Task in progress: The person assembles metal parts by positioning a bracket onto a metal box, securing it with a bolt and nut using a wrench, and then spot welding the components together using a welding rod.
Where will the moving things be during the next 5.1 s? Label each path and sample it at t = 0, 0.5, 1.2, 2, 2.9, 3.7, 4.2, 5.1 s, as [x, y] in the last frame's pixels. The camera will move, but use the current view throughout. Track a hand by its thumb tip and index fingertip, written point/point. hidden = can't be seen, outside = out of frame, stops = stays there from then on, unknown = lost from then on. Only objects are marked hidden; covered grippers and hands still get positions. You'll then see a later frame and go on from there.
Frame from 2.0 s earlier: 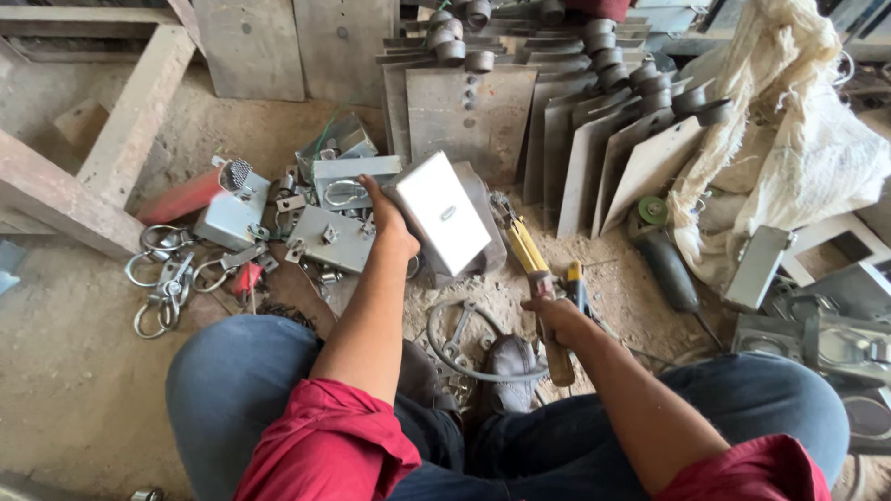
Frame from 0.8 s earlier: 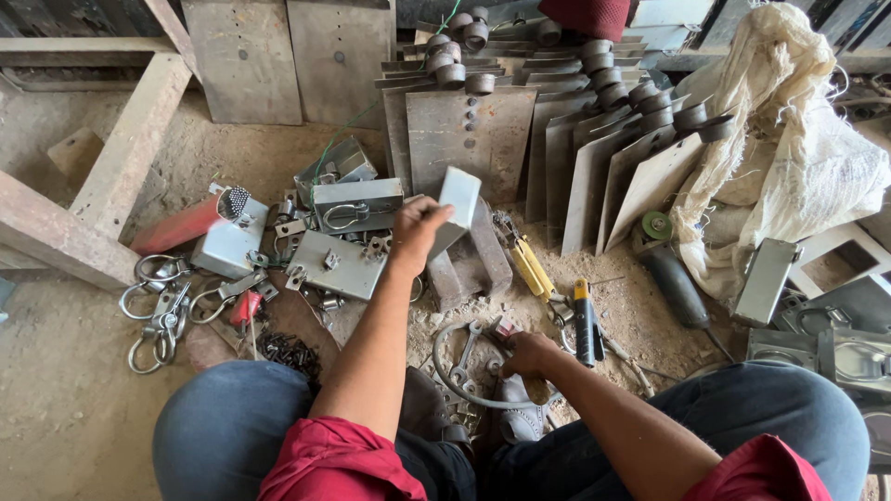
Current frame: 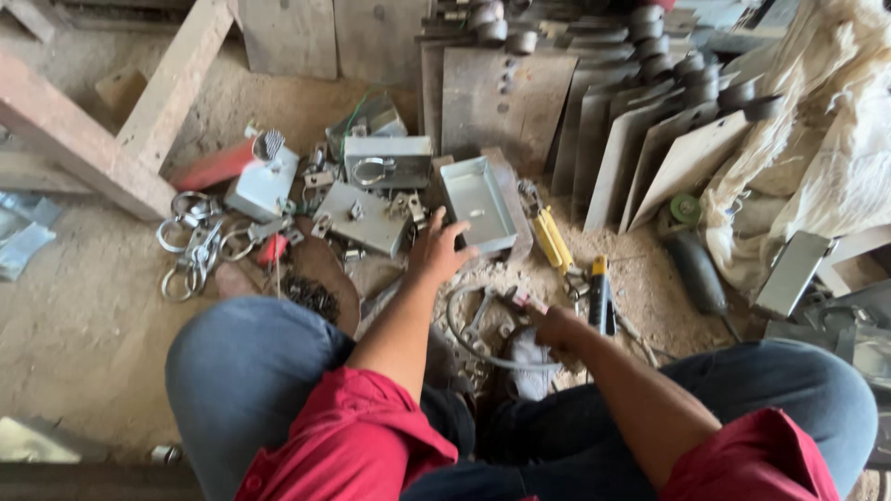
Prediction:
wooden-handled hammer: [540, 317] [541, 325] [539, 314] [538, 320] [543, 327] [650, 173] [726, 152] [621, 144]
dark steel punch: [380, 298] [380, 298] [380, 298] hidden [433, 257] [473, 182] [483, 181] [482, 187]
left hand: [476, 251]/[467, 225] [474, 256]/[470, 251] [482, 251]/[465, 244] [407, 261]/[404, 258] [425, 270]/[423, 263] [477, 191]/[479, 183] [489, 194]/[479, 177] [489, 200]/[482, 186]
right hand: [538, 341]/[547, 333] [543, 344]/[554, 343] [537, 340]/[551, 336] [528, 344]/[548, 337] [536, 360]/[534, 319] [607, 213]/[623, 196] [661, 184]/[695, 164] [556, 187]/[566, 208]

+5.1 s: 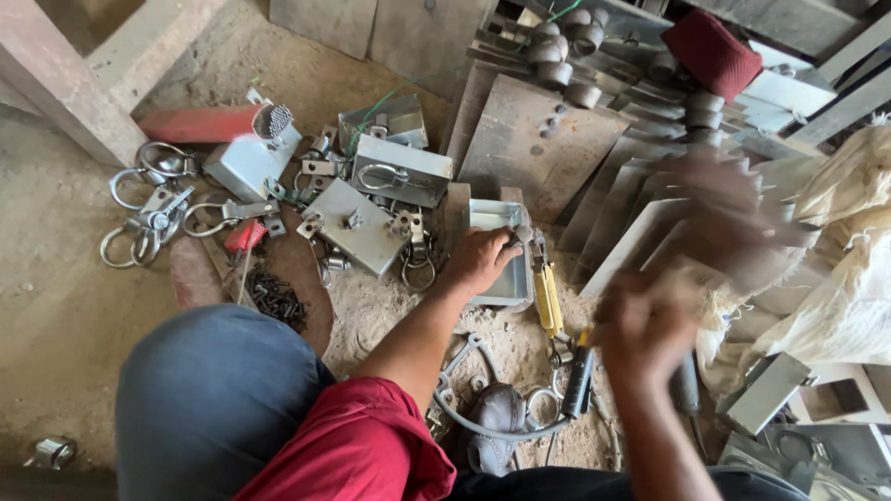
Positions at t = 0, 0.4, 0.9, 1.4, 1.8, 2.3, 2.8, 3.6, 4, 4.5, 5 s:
open silver metal box: [503, 257] [503, 257] [503, 257] [503, 257] [503, 257] [503, 257] [496, 257] [501, 248] [519, 245] [499, 246] [497, 245]
wooden-handled hammer: [689, 250] [640, 251] [556, 266] [625, 342] [557, 382] [531, 380] [522, 386] [521, 408] stops
dark steel punch: [519, 238] [515, 238] [513, 235] [551, 199] [478, 268] [404, 339] stops
left hand: [519, 249]/[515, 233] [519, 250]/[511, 238] [517, 255]/[510, 242] [555, 209]/[554, 189] [410, 326]/[396, 312] [426, 277]/[427, 274] [477, 285]/[473, 256] [480, 272]/[486, 250] [484, 249]/[479, 224] [450, 297]/[451, 270] [426, 292]/[451, 259]
right hand: [606, 270]/[610, 293] [607, 274]/[602, 293] [554, 296]/[564, 322] [596, 354]/[595, 368] [539, 371]/[538, 376] [513, 382]/[510, 388] [524, 414]/[513, 352] [501, 401]/[513, 362] [637, 315]/[645, 275] [565, 390]/[560, 335] [562, 400]/[549, 346]

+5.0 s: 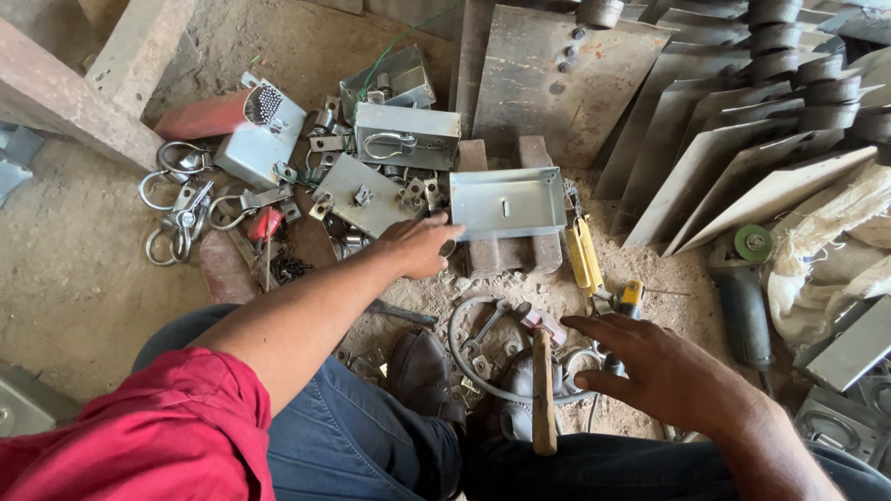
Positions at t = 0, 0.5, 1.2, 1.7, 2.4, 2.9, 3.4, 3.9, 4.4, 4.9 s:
open silver metal box: [507, 203] [515, 218] [506, 237] [516, 184] [510, 191] [514, 204] [520, 208] stops
left hand: [434, 265]/[458, 225] [457, 267]/[462, 222] [469, 267]/[442, 266] [477, 220]/[464, 216] [477, 226]/[459, 218] [472, 230]/[472, 201] [383, 214]/[383, 185] [382, 207]/[381, 180] [347, 211]/[344, 190] [376, 301]/[382, 286]
right hand: [575, 381]/[563, 317] [573, 381]/[559, 318] [567, 375]/[557, 317] [571, 379]/[556, 315] [569, 384]/[555, 319] [573, 384]/[560, 320] [577, 388]/[571, 325] [577, 386]/[572, 338] [570, 390]/[567, 337] [551, 390]/[529, 328]

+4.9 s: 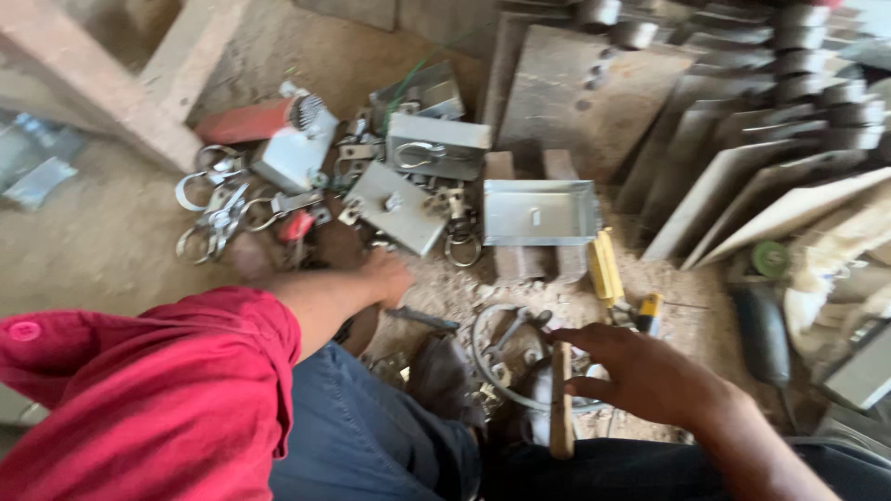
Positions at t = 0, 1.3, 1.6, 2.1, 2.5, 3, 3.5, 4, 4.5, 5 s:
metal bracket with ring shackle: hidden [401, 239] [527, 281] [559, 267] [528, 272] [524, 275] [481, 233] [475, 230] [470, 220] [490, 223]
small open-ended wrench: [510, 333] [510, 333] [510, 333] hidden hidden hidden [534, 317] [540, 314] [537, 297] [617, 225]
left hand: [392, 302]/[399, 288] [398, 233]/[396, 219] [499, 269]/[504, 254] [548, 233]/[588, 259] [497, 217]/[524, 252] [502, 214]/[522, 252] [464, 207]/[479, 215] [452, 193]/[475, 202] [446, 189]/[466, 194] [484, 196]/[500, 206]
right hand: [568, 388]/[547, 329] [586, 372]/[572, 306] [546, 369]/[595, 250] [543, 325]/[605, 265] [531, 342]/[566, 314] [526, 364]/[550, 307] [503, 323]/[515, 335] [504, 320]/[528, 328] [523, 304]/[531, 319] [616, 231]/[585, 232]

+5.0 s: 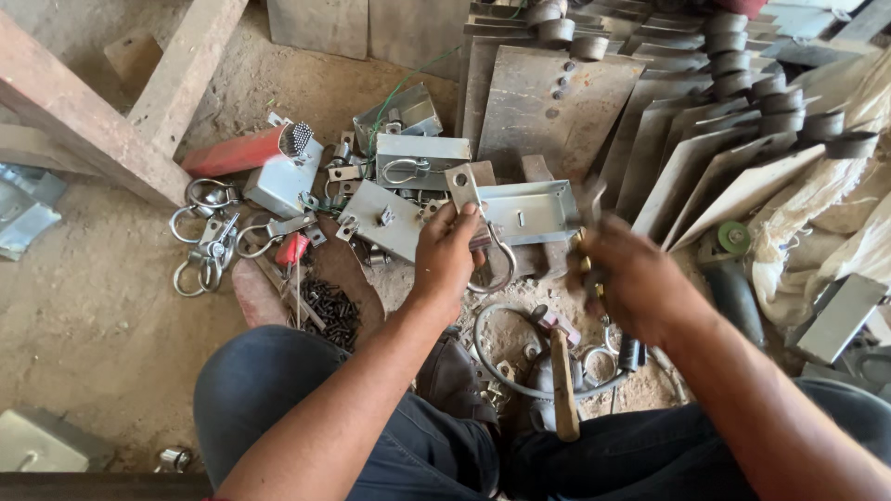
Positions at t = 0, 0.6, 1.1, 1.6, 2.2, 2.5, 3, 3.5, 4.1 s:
metal bracket with ring shackle: [479, 231] [496, 242] [504, 243] [504, 255] [513, 298] [507, 281] [508, 287] [511, 294] [518, 300]
small open-ended wrench: [592, 223] [597, 319] [560, 265] [537, 283] [534, 303] [533, 297] [530, 300] [537, 301] [539, 313]
left hand: [471, 207]/[486, 215] [482, 207]/[500, 231] [499, 222]/[510, 232] [487, 220]/[509, 244] [504, 246]/[522, 283] [487, 232]/[511, 266] [487, 242]/[505, 278] [490, 246]/[506, 278] [503, 253]/[516, 290]
right hand: [592, 228]/[565, 231] [600, 301]/[574, 307] [568, 284]/[560, 270] [543, 299]/[547, 274] [545, 297]/[556, 319] [536, 298]/[549, 320] [535, 303]/[551, 332] [538, 303]/[553, 325] [543, 307]/[556, 317]

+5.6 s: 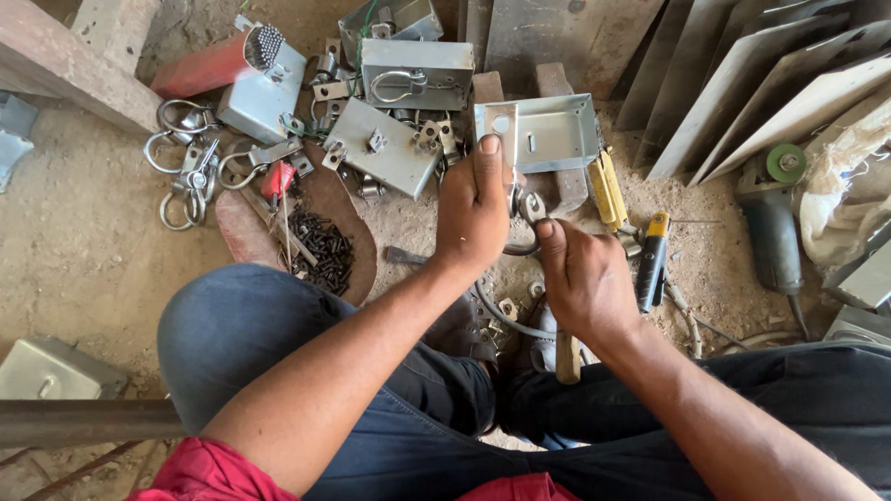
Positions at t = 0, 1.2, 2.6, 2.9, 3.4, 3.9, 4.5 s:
metal bracket with ring shackle: [511, 192] [544, 239] [571, 154] [575, 124] [542, 92] [558, 101] [604, 143]
small open-ended wrench: [539, 220] [579, 246] [632, 177] [633, 175] [632, 201] [667, 184] [701, 166]
left hand: [489, 142]/[505, 190] [537, 189]/[545, 232] [542, 187]/[565, 200] [507, 137]/[520, 180] [486, 106]/[496, 138] [505, 119]/[521, 160] [554, 153]/[550, 167]
right hand: [547, 223]/[549, 267] [574, 250]/[593, 235] [616, 192]/[590, 205] [616, 201]/[603, 194] [741, 241]/[702, 219] [671, 188]/[610, 204] [716, 173]/[684, 194]

